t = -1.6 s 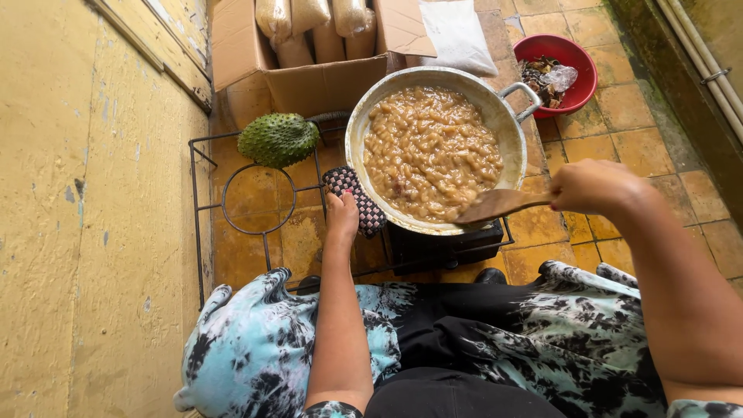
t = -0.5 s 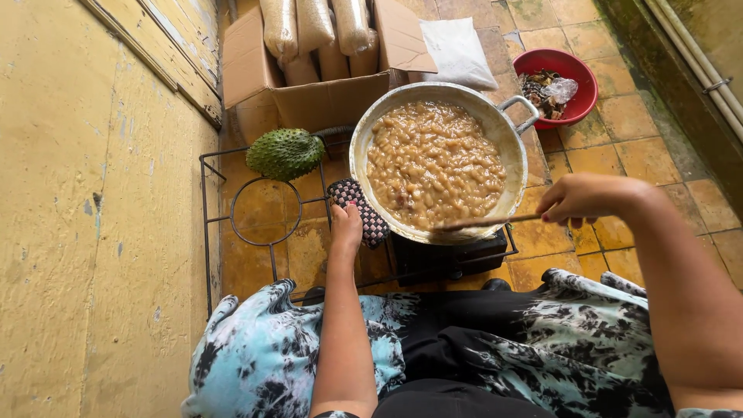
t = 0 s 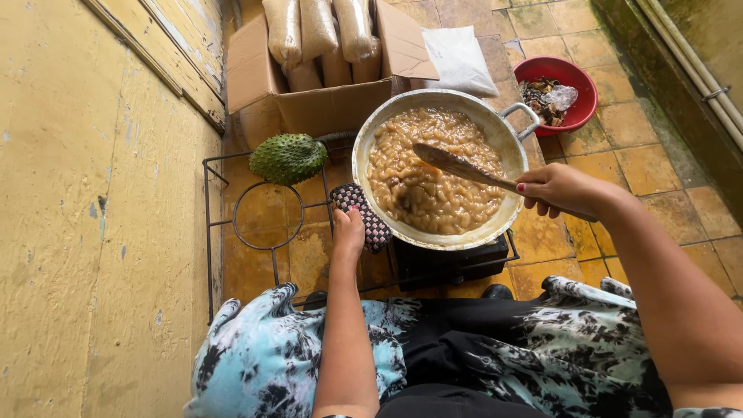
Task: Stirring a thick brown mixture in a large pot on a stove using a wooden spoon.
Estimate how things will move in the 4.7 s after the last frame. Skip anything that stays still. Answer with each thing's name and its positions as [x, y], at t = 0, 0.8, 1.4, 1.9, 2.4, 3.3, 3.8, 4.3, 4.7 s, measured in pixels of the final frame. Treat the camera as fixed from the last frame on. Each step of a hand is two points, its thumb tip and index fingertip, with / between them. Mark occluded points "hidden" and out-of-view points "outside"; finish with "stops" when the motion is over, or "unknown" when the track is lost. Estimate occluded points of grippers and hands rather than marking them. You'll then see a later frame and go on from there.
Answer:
wooden spoon: [488, 179] [546, 153] [519, 142] [523, 145] [548, 160] [492, 161] [517, 204] [448, 188] [496, 162]
right hand: [520, 190]/[519, 203] [572, 170]/[572, 167] [540, 156]/[540, 151] [544, 156]/[545, 153] [577, 174]/[568, 177] [523, 178]/[516, 164] [537, 229]/[535, 217] [453, 197]/[454, 200] [506, 173]/[502, 184]

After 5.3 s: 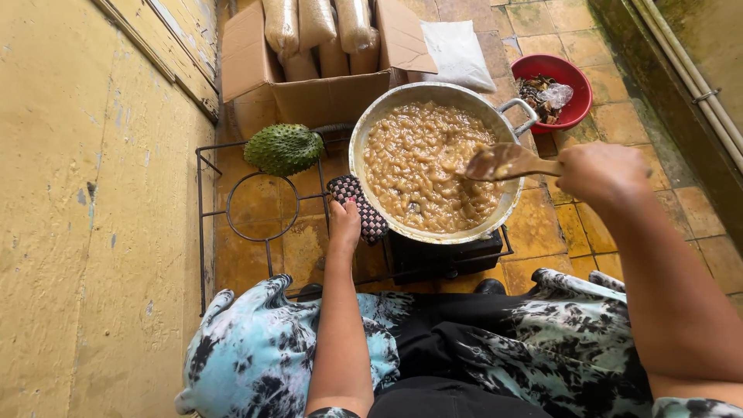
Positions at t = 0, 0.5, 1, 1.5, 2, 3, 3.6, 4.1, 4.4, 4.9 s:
wooden spoon: [534, 166] [497, 206] [441, 186] [480, 151] [532, 171] [454, 158] [531, 181] [466, 166] [454, 162] [526, 189]
right hand: [568, 171]/[572, 187] [519, 222]/[519, 213] [447, 201]/[451, 196] [493, 166]/[490, 180] [568, 179]/[572, 199] [490, 174]/[476, 162] [562, 190]/[553, 196] [482, 185]/[480, 177] [489, 178]/[475, 164] [551, 204]/[548, 213]

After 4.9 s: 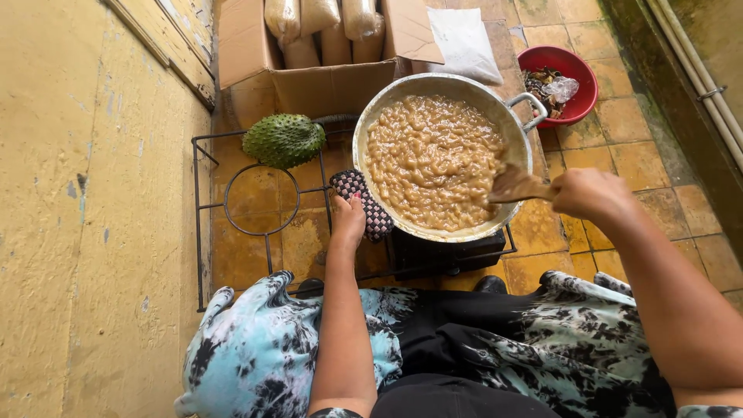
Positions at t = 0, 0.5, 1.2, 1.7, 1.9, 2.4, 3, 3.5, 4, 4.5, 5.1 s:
wooden spoon: [534, 188] [469, 163] [554, 169] [481, 194] [467, 190] [495, 163] [531, 173] [509, 211] [459, 190] [477, 174] [485, 168]
right hand: [559, 204]/[556, 213] [480, 186]/[480, 172] [592, 185]/[573, 182] [497, 225]/[487, 213] [456, 213]/[469, 200] [503, 165]/[494, 171] [557, 193]/[560, 192] [531, 226]/[531, 226] [454, 213]/[464, 204] [491, 179]/[483, 181] [503, 197]/[503, 190]

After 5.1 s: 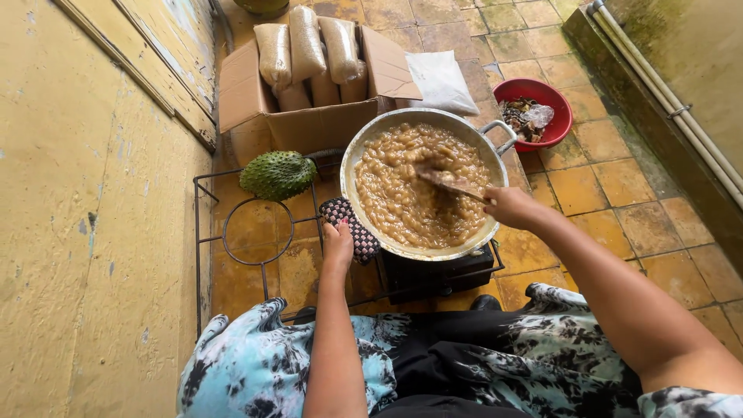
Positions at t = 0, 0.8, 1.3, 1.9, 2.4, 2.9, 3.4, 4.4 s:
wooden spoon: [464, 189] [467, 179] [479, 167] [468, 186] [463, 167] [486, 200] [442, 181] [449, 213]
right hand: [483, 215]/[484, 208] [488, 196]/[484, 189] [509, 178]/[499, 172] [481, 206]/[481, 201] [495, 180]/[480, 172] [505, 216]/[503, 212] [472, 201]/[465, 192] [448, 230]/[458, 222]

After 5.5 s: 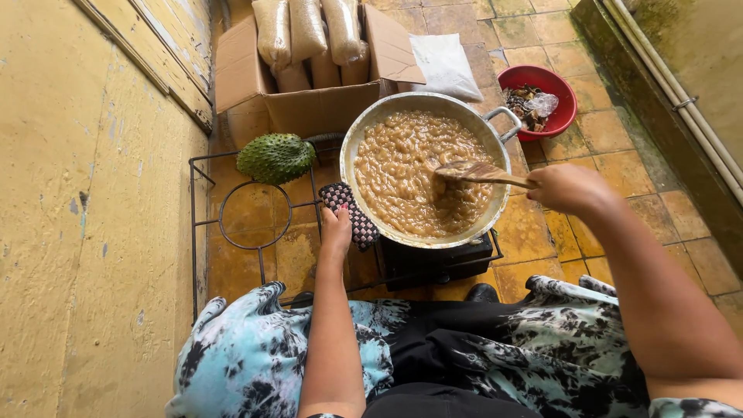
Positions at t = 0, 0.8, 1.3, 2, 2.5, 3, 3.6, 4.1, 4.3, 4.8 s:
wooden spoon: [499, 176] [465, 219] [434, 181] [475, 178] [499, 174] [453, 168] [507, 185] [451, 170] [459, 168] [482, 193]
right hand: [524, 194]/[530, 189] [479, 243]/[473, 223] [445, 193]/[447, 189] [504, 193]/[502, 189] [533, 186]/[518, 184] [482, 181]/[473, 168] [533, 194]/[534, 204] [482, 188]/[476, 178] [501, 180]/[486, 173] [511, 219]/[504, 207]

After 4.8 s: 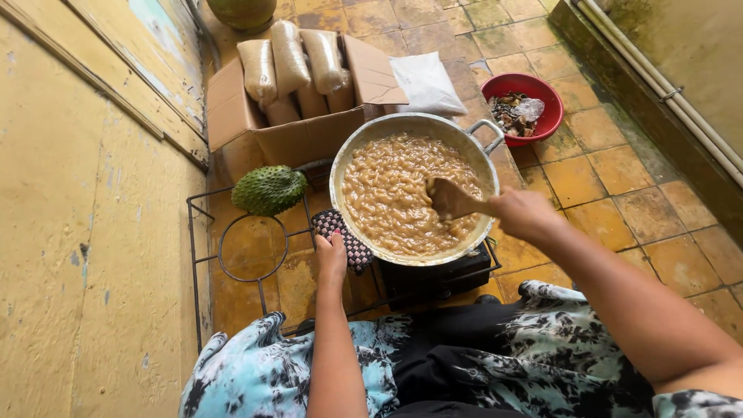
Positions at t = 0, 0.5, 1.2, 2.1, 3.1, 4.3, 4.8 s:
wooden spoon: [474, 206] [469, 211] [506, 193] [497, 162] [445, 204] [469, 191] [496, 226]
right hand: [504, 229]/[496, 217] [490, 231]/[487, 215] [538, 197]/[537, 204] [537, 183]/[530, 173] [461, 202]/[461, 219] [495, 203]/[490, 194] [531, 233]/[523, 231]

